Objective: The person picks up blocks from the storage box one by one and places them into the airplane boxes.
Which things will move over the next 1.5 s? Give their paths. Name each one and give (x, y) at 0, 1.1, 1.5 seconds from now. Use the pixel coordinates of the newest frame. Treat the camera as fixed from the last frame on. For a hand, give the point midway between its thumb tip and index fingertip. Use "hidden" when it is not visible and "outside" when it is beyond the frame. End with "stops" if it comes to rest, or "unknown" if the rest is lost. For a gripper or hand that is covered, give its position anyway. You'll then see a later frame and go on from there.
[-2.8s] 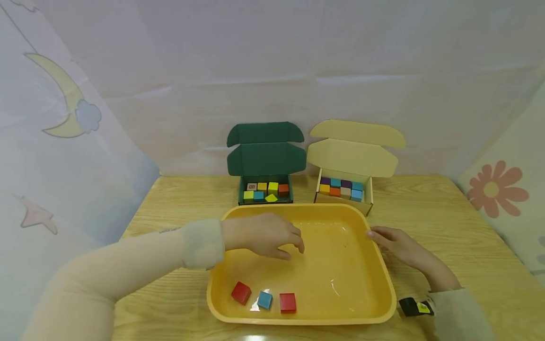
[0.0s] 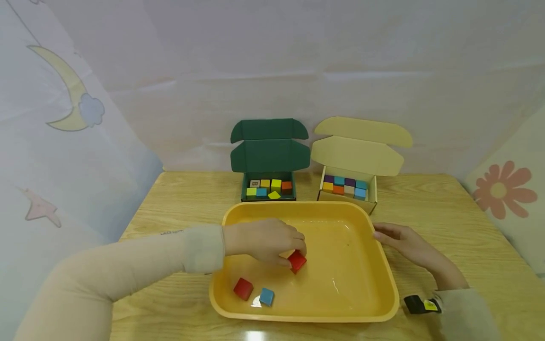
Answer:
red cube block: (296, 261) (287, 196) (285, 186)
left hand: (302, 263) (293, 198) (290, 187)

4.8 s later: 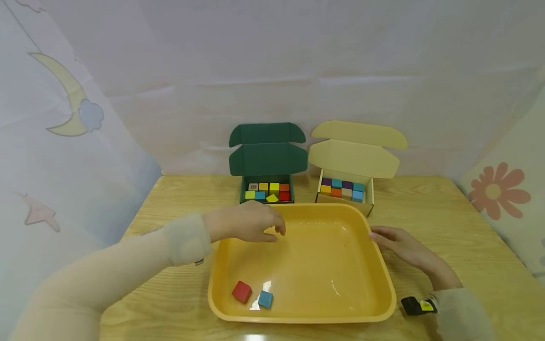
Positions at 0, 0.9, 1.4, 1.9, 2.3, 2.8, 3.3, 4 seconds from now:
red cube block: (242, 293) (242, 293) (242, 292) (243, 292) (245, 289) (249, 261) (246, 226) (250, 198)
left hand: (285, 240) (263, 284) (247, 295) (244, 294) (247, 288) (254, 264) (252, 229) (256, 200)

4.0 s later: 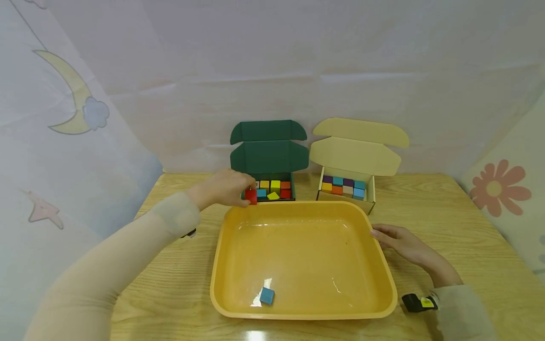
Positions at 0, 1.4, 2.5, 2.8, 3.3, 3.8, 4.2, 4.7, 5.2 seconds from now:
blue cube block: (267, 296) (267, 296) (267, 296) (267, 296) (267, 296) (267, 296) (267, 297) (266, 296) (270, 273)
left hand: (257, 198) (255, 198) (273, 209) (275, 229) (278, 257) (277, 289) (273, 302) (270, 297) (278, 279)

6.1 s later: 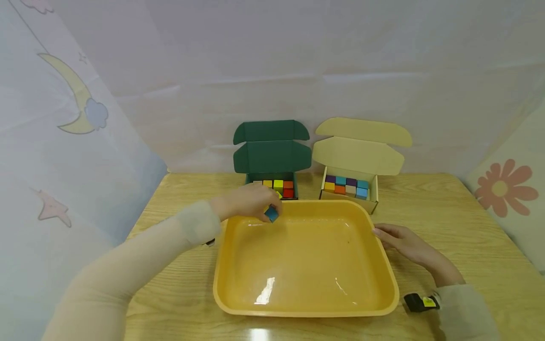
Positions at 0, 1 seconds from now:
blue cube block: (272, 214) (266, 190)
left hand: (280, 221) (277, 193)

